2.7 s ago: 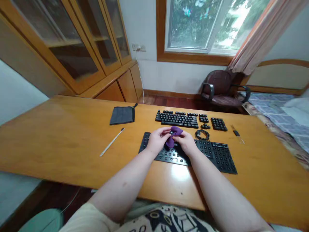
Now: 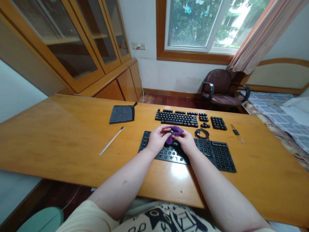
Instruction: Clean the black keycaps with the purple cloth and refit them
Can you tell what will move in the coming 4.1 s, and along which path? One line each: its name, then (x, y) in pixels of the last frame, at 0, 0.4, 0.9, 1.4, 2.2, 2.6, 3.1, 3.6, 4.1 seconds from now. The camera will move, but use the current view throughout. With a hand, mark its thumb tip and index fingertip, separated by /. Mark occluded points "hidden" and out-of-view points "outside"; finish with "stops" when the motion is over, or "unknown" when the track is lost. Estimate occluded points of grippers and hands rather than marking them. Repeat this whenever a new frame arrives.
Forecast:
purple cloth: (174, 133) (175, 135) (175, 136) (176, 132) (176, 134) (176, 135) (181, 130) (179, 130) (178, 131)
small black keycap: (172, 131) (171, 132) (172, 132) (170, 132) (173, 134) (173, 134) (172, 134) (158, 137) (141, 152)
left hand: (171, 134)/(170, 126) (171, 134)/(170, 129) (171, 135)/(171, 130) (170, 135)/(169, 128) (170, 137)/(174, 128) (170, 138)/(175, 129) (173, 136)/(175, 129) (159, 139)/(162, 135) (145, 155)/(144, 149)
right hand: (172, 136)/(172, 130) (174, 136)/(174, 133) (174, 135)/(174, 132) (176, 134)/(175, 129) (174, 133)/(172, 134) (173, 136)/(172, 134) (182, 128)/(179, 129) (181, 128)/(179, 131) (179, 129)/(177, 130)

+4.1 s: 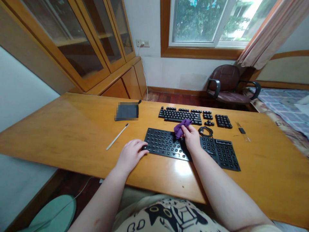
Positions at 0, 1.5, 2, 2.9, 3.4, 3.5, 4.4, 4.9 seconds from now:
small black keycap: (166, 120) (166, 120) (166, 120) (166, 120) (166, 120) (166, 120) (165, 119) (173, 125)
left hand: (148, 151)/(147, 145) (151, 152)/(150, 147) (151, 151)/(150, 147) (148, 157)/(148, 147) (151, 126)/(152, 122) (158, 123)/(159, 119) (165, 121)/(166, 119) (171, 128)/(173, 123)

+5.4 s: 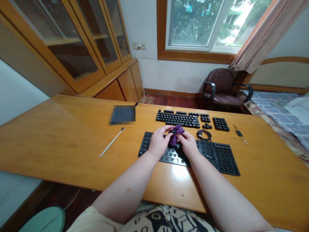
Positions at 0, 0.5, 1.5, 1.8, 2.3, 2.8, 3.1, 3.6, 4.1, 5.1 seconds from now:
right hand: (177, 134)/(174, 133) (176, 136)/(175, 134) (179, 133)/(178, 134) (178, 133)/(177, 133) (180, 132)/(176, 132) (176, 136)/(174, 130) (176, 137)/(175, 133) (176, 138)/(175, 135) (176, 137)/(176, 132) (184, 131)/(177, 132)

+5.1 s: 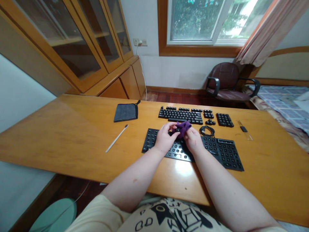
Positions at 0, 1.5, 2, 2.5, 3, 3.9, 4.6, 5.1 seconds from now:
purple cloth: (183, 129) (181, 133) (185, 131) (184, 131) (184, 131) (184, 131) (190, 130) (189, 130)
small black keycap: (177, 130) (177, 130) (156, 125) (153, 147) (153, 150) hidden hidden hidden
left hand: (178, 133)/(177, 124) (181, 134)/(178, 127) (156, 126)/(155, 122) (152, 151)/(156, 145) (154, 153)/(158, 149) (157, 165)/(158, 150) (176, 127)/(177, 125) (174, 124)/(174, 123)
right hand: (187, 127)/(180, 128) (181, 130)/(181, 130) (187, 126)/(184, 126) (186, 125)/(184, 126) (186, 125)/(184, 126) (186, 125)/(184, 127) (195, 124)/(192, 126) (195, 124)/(191, 126)

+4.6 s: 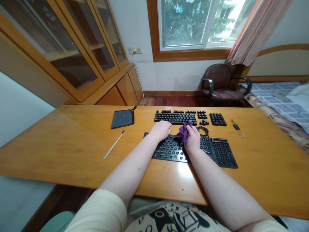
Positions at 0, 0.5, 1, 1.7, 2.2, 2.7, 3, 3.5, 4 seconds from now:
purple cloth: (183, 132) (183, 131) (181, 130) (176, 133) (179, 132) (179, 132) (180, 130) (180, 132) (177, 131)
long black spacebar keycap: (174, 123) (175, 125) (168, 127) (173, 130) (171, 131) (170, 132) (170, 131) (169, 131) (167, 130)
left hand: (171, 130)/(172, 128) (169, 127)/(169, 126) (163, 131)/(165, 127) (170, 136)/(171, 131) (169, 134)/(171, 130) (169, 134)/(170, 131) (168, 133)/(170, 130) (167, 133)/(169, 130) (168, 133)/(164, 128)
right hand: (188, 126)/(186, 128) (187, 125)/(185, 127) (187, 125)/(182, 125) (173, 134)/(172, 128) (178, 131)/(177, 126) (176, 133)/(176, 128) (180, 128)/(179, 125) (184, 125)/(178, 126) (186, 124)/(176, 124)

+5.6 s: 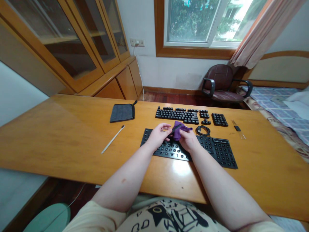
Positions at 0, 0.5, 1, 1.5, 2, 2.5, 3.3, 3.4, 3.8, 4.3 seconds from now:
purple cloth: (178, 130) (181, 131) (181, 130) (182, 129) (182, 131) (184, 132) (183, 133) stops
left hand: (173, 131)/(171, 127) (172, 132)/(174, 128) (171, 132)/(173, 127) (171, 132)/(173, 127) (171, 132)/(172, 127) (172, 131)/(173, 126) (175, 136)/(178, 130) (176, 136)/(178, 131) (175, 136)/(176, 130) (172, 131)/(172, 127)

